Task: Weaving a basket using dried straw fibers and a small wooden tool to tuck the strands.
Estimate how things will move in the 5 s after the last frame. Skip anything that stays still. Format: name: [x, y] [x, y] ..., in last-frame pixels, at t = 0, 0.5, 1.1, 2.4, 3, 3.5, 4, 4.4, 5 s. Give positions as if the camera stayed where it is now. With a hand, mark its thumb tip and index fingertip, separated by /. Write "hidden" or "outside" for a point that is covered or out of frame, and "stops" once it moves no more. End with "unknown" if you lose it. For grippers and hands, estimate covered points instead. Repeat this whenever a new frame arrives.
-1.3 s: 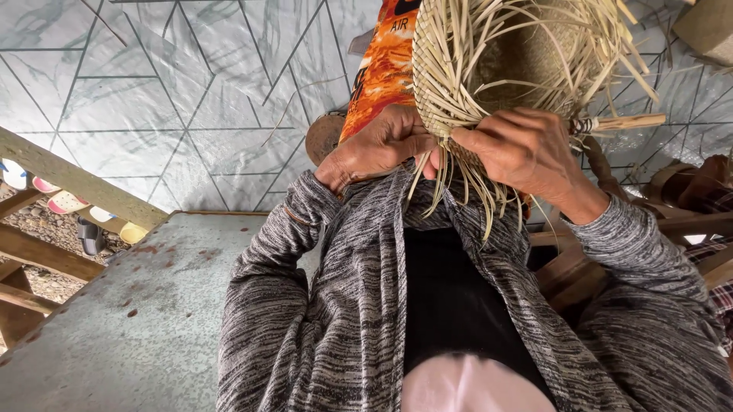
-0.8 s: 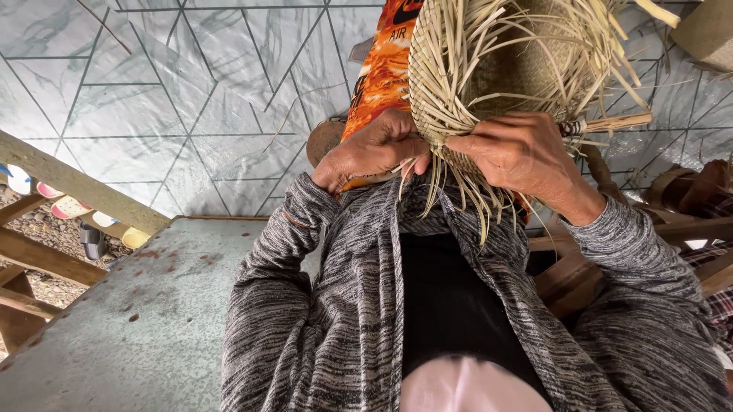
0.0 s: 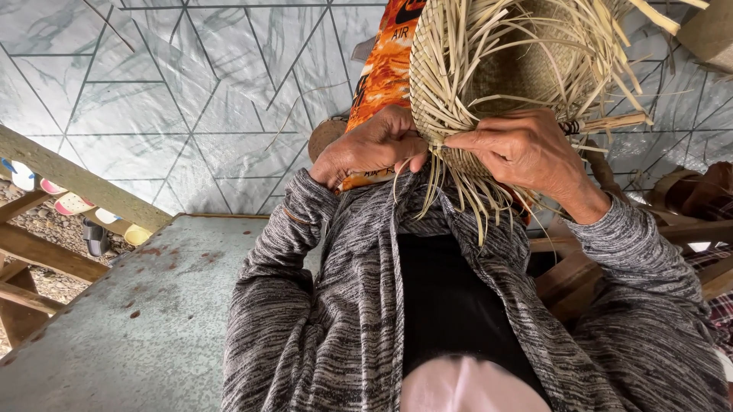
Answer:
woven straw basket: [513, 66] [511, 67] [512, 68] [511, 80] [513, 91] stops
small wooden tool: [605, 124] [582, 148] [585, 143] [565, 165] [562, 184] stops
left hand: [425, 148]/[426, 164] [430, 154]/[427, 164] [436, 154]/[438, 165] [412, 153]/[419, 139] [423, 163]/[422, 158] [417, 161]/[419, 159] stops
right hand: [469, 140]/[441, 143] [452, 148]/[445, 147] [461, 149]/[450, 148] [446, 147]/[449, 146] [448, 150]/[452, 151] [453, 149]/[458, 147] stops

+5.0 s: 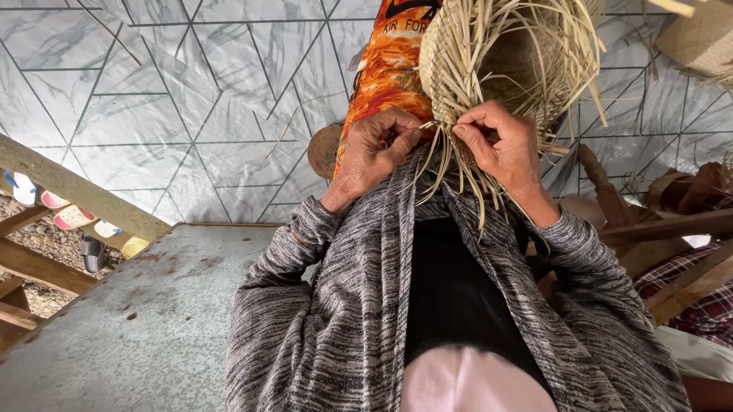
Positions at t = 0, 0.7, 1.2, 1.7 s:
small wooden tool: [552, 148] [549, 149] [565, 150] [581, 151]
left hand: [417, 130]/[421, 130] [427, 132]/[424, 136] [441, 132]/[430, 127] [443, 134]/[434, 151]
right hand: [453, 122]/[457, 122] [450, 126]/[452, 127] [454, 128]/[450, 127] [484, 134]/[450, 127]

